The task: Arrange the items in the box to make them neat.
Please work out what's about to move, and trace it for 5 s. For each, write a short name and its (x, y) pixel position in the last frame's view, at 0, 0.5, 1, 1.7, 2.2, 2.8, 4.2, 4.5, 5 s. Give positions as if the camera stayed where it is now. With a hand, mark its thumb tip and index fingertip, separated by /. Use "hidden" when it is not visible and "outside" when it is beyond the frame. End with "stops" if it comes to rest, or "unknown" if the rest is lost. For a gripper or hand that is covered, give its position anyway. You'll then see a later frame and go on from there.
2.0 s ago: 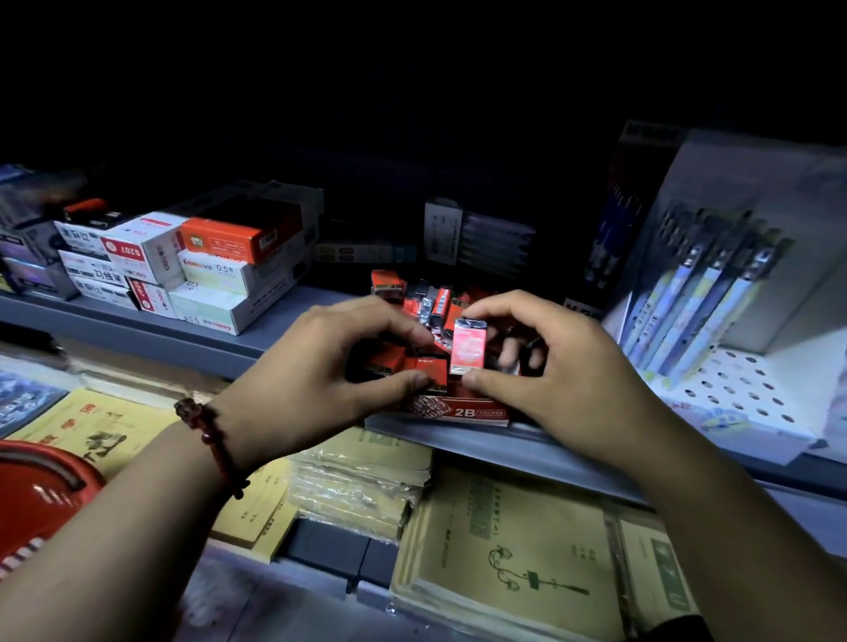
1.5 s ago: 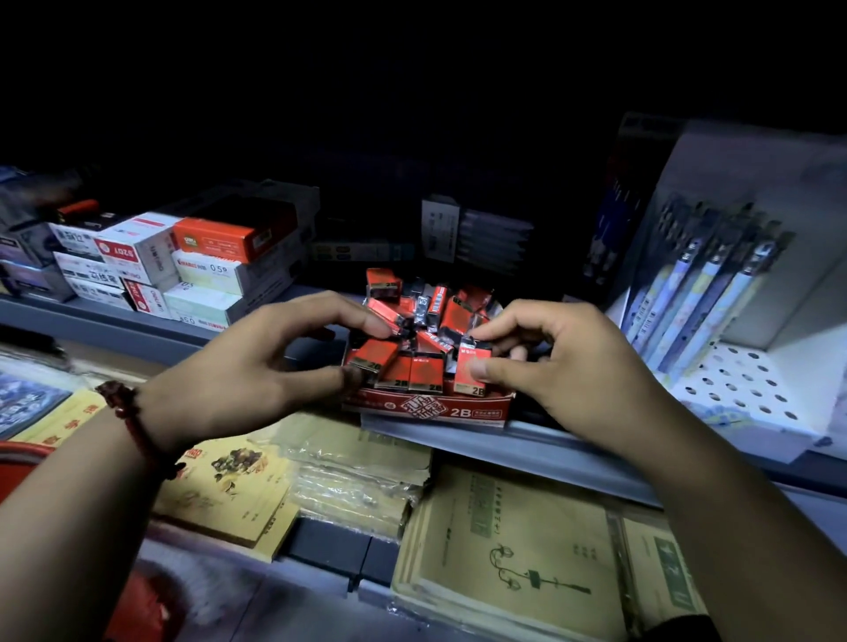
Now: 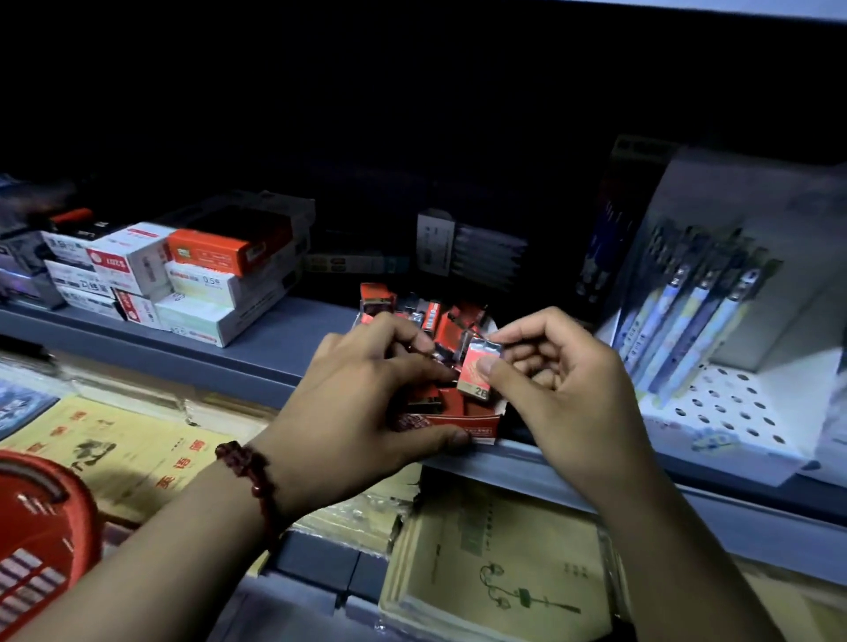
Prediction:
red-sleeved eraser: (478, 368) (480, 400) (480, 403) (480, 403) (480, 403) (449, 398) stops
red-sleeved eraser: hidden (478, 351) (477, 351) (438, 354) (481, 347) (478, 387) (480, 402) stops
red-sleeved eraser: hidden hidden hidden hidden hidden hidden (472, 360) (466, 342) (453, 349)
left hand: (471, 440)/(461, 377) (457, 422)/(451, 395) (451, 377)/(444, 347) (437, 381)/(441, 338) (440, 381)/(438, 357) (455, 423)/(454, 375) (426, 383)/(440, 380) (436, 376)/(435, 355) (420, 365)/(435, 333)
right hand: (483, 366)/(492, 351) (479, 386)/(482, 392) (484, 358)/(484, 343) (458, 342)/(460, 318) (497, 347)/(495, 323) (454, 377)/(451, 360) (482, 347)/(472, 344) (489, 339)/(482, 331) (457, 354)/(462, 303)

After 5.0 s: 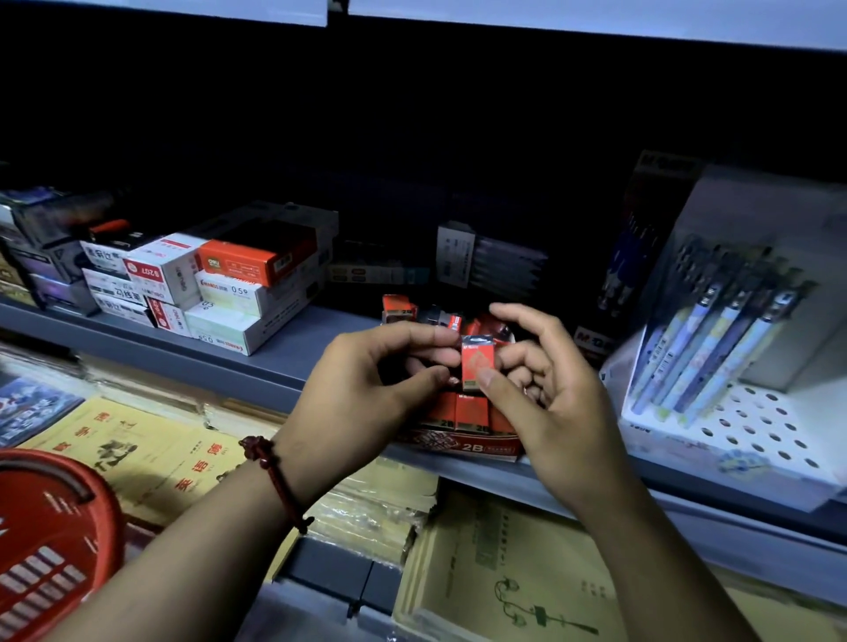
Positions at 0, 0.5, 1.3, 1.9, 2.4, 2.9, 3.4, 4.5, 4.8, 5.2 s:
red-sleeved eraser: (471, 412) (439, 408) stops
red-sleeved eraser: (502, 418) (472, 412) stops
red-sleeved eraser: (476, 363) (508, 371) (503, 413) (507, 406) stops
red-sleeved eraser: hidden hidden hidden (469, 374) (472, 371) (508, 319) (498, 329) stops
left hand: (443, 378)/(458, 346) (469, 447)/(469, 371) (468, 447)/(460, 370) (423, 367)/(444, 361) (453, 375)/(471, 365) (452, 356)/(460, 349) (417, 319)/(424, 304) (459, 389)/(509, 368) (467, 385)/(512, 373) (459, 387)/(518, 386)
right hand: (480, 368)/(487, 318) (514, 367)/(518, 356) (501, 403)/(507, 404) (485, 350)/(510, 382) (472, 353)/(494, 371) (529, 308)/(533, 335) (509, 326)/(534, 359) (530, 356)/(498, 370) (528, 362)/(491, 370) (543, 358)/(519, 354)

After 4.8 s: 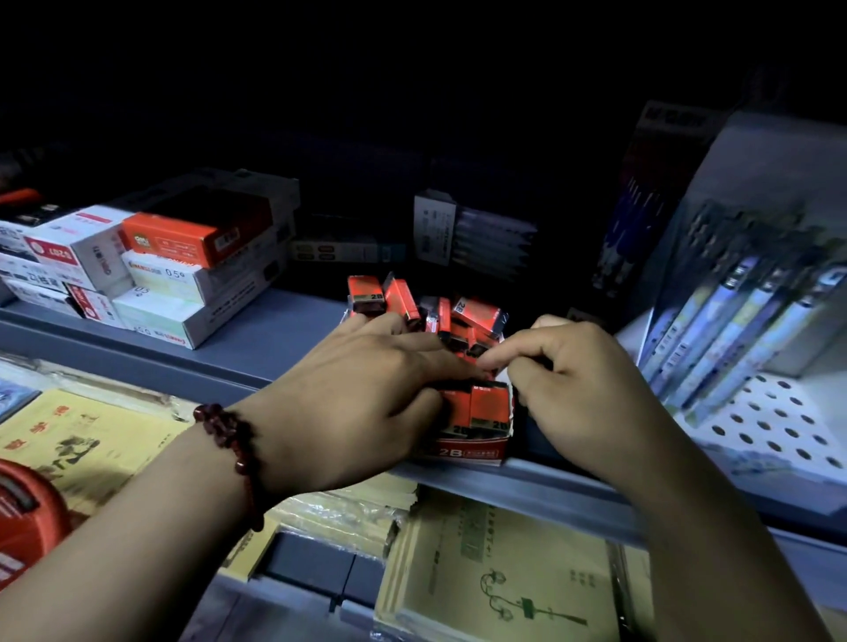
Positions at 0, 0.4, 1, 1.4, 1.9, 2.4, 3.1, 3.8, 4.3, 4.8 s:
red-sleeved eraser: hidden (487, 356) (464, 357) (466, 334) (450, 347) (446, 348) (459, 357) (463, 367) stops
left hand: (442, 384)/(496, 365) (432, 386)/(502, 383) (423, 359)/(454, 339) (440, 358)/(448, 315) (433, 342)/(449, 315) (435, 355)/(461, 302) (449, 369)/(463, 353) (470, 376)/(445, 409) (473, 372)/(438, 395) (468, 371)/(436, 398)
right hand: (515, 351)/(472, 361) (531, 347)/(504, 343) (492, 355)/(480, 347) (497, 342)/(490, 346) (451, 352)/(460, 381) (500, 355)/(494, 362) (491, 332)/(493, 357) (506, 315)/(509, 347) stops

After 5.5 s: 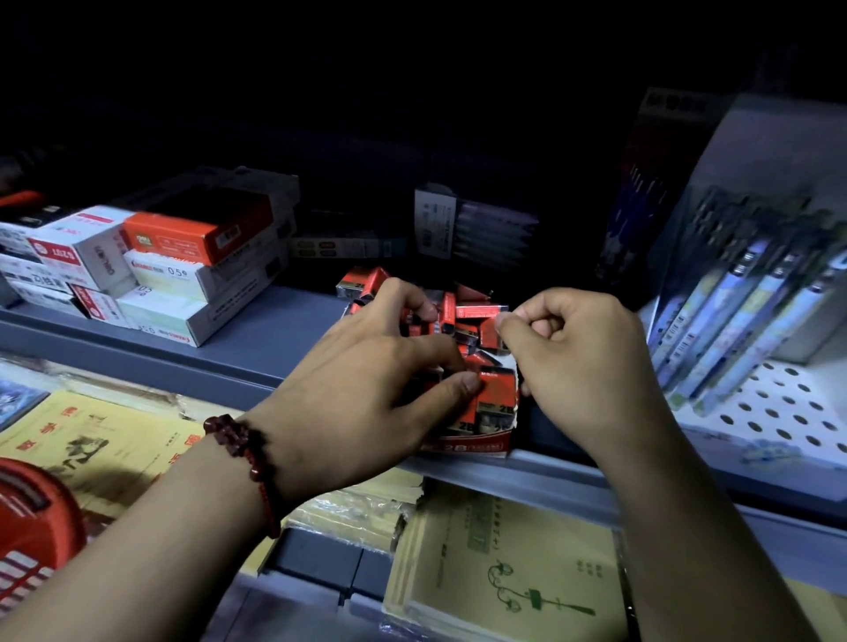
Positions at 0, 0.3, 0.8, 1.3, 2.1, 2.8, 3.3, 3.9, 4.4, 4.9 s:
red-sleeved eraser: (491, 334) (490, 335) (491, 336) (494, 340) (487, 313) (441, 302) stops
left hand: (482, 378)/(464, 390) (478, 377)/(472, 375) (482, 381)/(459, 372) (481, 374)/(453, 383) (463, 367)/(444, 376) (458, 364)/(440, 384) (457, 365)/(443, 389) (463, 365)/(435, 409) (457, 363)/(438, 389) (456, 365)/(439, 382)
right hand: (504, 312)/(506, 338) (503, 312)/(507, 338) (501, 315)/(509, 341) (516, 325)/(530, 343) (524, 303)/(515, 323) (516, 297)/(523, 349) (506, 291)/(505, 368) (489, 304)/(485, 382) (482, 292)/(484, 368) (504, 273)/(462, 328)

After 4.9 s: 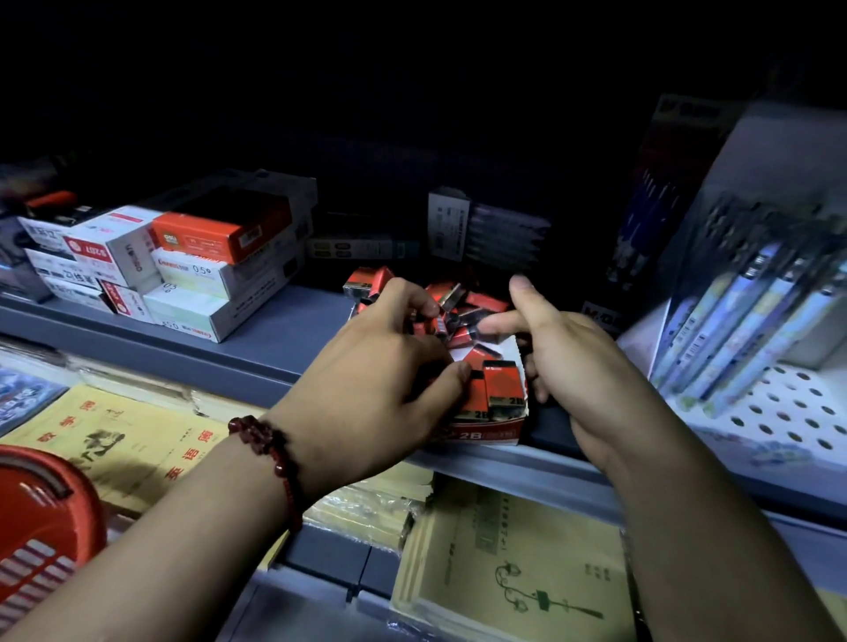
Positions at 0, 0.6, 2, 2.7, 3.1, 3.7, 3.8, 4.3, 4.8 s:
red 2B eraser display box: (453, 390) (453, 390) (354, 355) (327, 345) (363, 351) (426, 363) (433, 365) (454, 377) (448, 381)
red-sleeved eraser: hidden hidden hidden hidden (461, 305) (491, 313) (503, 309) (505, 325) (499, 338)
left hand: (470, 363)/(452, 380) (485, 367)/(481, 377) (371, 343)/(372, 350) (332, 338)/(341, 342) (374, 340)/(377, 349) (446, 335)/(435, 350) (455, 336)/(446, 352) (475, 351)/(461, 374) (499, 357)/(465, 377)
right hand: (517, 275)/(475, 328) (518, 277)/(473, 319) (428, 342)/(410, 312) (439, 312)/(437, 311) (463, 318)/(465, 293) (484, 337)/(483, 305) (499, 325)/(491, 308) (512, 312)/(495, 296) (506, 330)/(499, 327)

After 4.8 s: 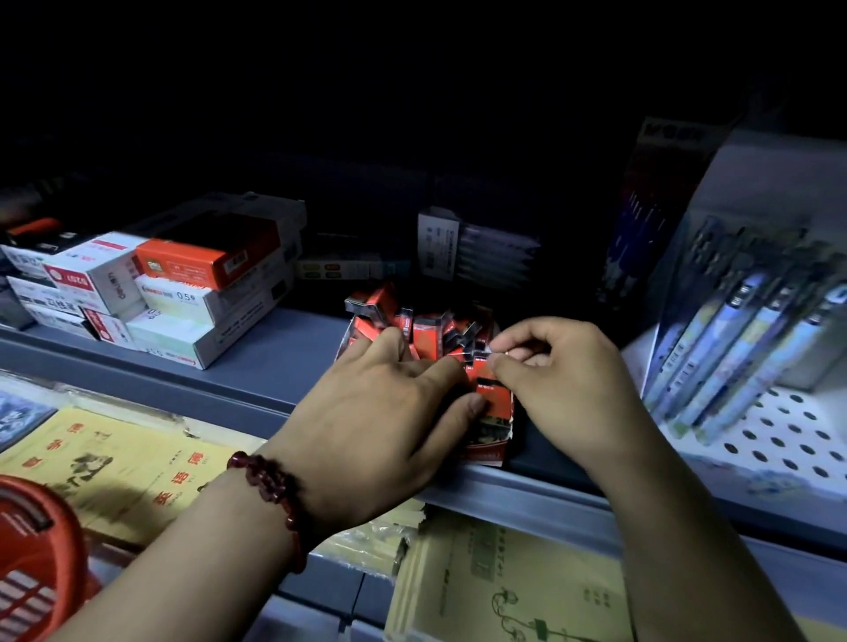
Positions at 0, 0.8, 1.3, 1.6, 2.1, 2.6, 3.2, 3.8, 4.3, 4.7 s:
red-sleeved eraser: hidden (484, 323) (483, 309) (490, 326) (486, 346) (452, 336) (483, 320) (493, 352) (486, 364) (481, 373)
left hand: (485, 386)/(453, 405) (479, 388)/(457, 395) (478, 387)/(456, 402) (477, 386)/(456, 401) (477, 390)/(458, 391) (439, 363)/(422, 330) (443, 370)/(443, 340) (465, 384)/(465, 375) (501, 467)/(475, 369) (490, 471)/(486, 353)
right hand: (496, 354)/(488, 350) (459, 316)/(460, 313) (506, 311)/(519, 346) (512, 322)/(500, 320) (502, 321)/(491, 320) (475, 335)/(474, 326) (484, 320)/(498, 316) (508, 342)/(501, 335) (498, 349)/(487, 355) (474, 338)/(484, 371)

